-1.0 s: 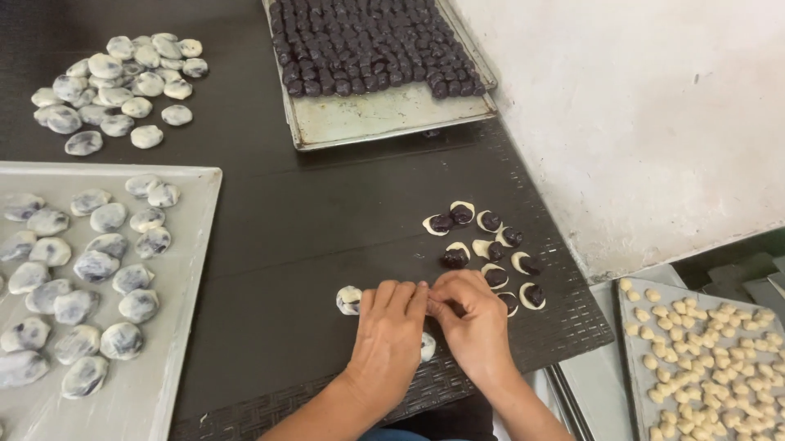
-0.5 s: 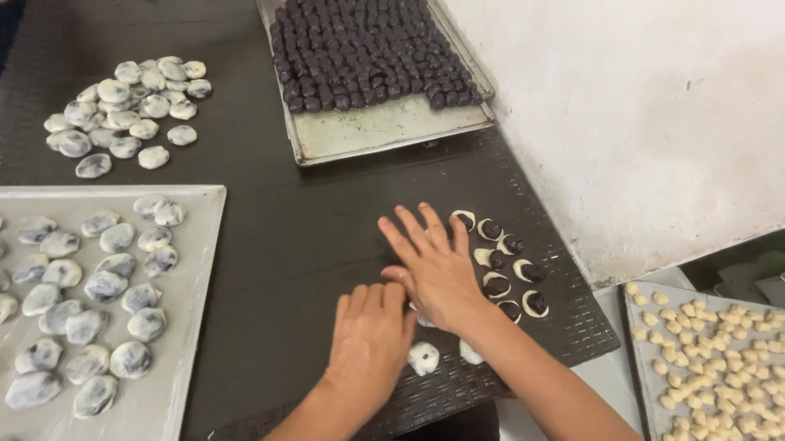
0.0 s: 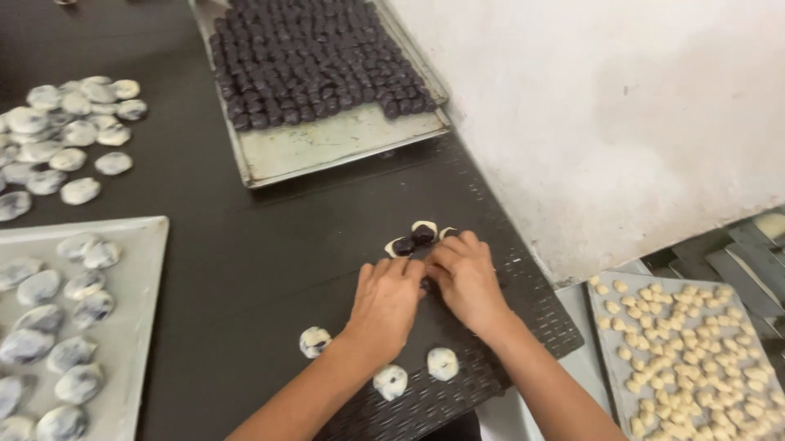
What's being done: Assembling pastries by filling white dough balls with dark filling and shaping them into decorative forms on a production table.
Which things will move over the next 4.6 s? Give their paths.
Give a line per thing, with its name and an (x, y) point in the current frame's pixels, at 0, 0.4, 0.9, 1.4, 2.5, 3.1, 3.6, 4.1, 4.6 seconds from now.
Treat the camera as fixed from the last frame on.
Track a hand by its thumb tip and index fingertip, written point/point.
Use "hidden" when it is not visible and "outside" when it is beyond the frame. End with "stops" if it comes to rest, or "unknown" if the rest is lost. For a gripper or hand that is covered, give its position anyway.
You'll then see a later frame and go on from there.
white dough pastry with dark filling: (427, 284) (429, 280) (421, 280) (411, 287) hidden (407, 289) stops
white dough pastry with dark filling: (400, 246) (400, 246) (400, 246) (400, 246) (400, 246) (405, 243) (396, 248) (387, 252) (372, 246)
left hand: (423, 292)/(420, 278) (420, 291)/(419, 277) (425, 279)/(416, 302) (414, 271)/(411, 278) (394, 300)/(403, 279) (401, 252)/(404, 228) (399, 261)/(393, 251) (387, 258)/(384, 262) (367, 231)/(375, 231)
right hand: (424, 268)/(427, 271) (429, 294)/(427, 271) (413, 299)/(427, 267) (413, 299)/(416, 274) (408, 286)/(410, 292) (421, 201)/(414, 194) (396, 251)/(397, 256) (392, 251)/(388, 242) (380, 250)/(371, 226)

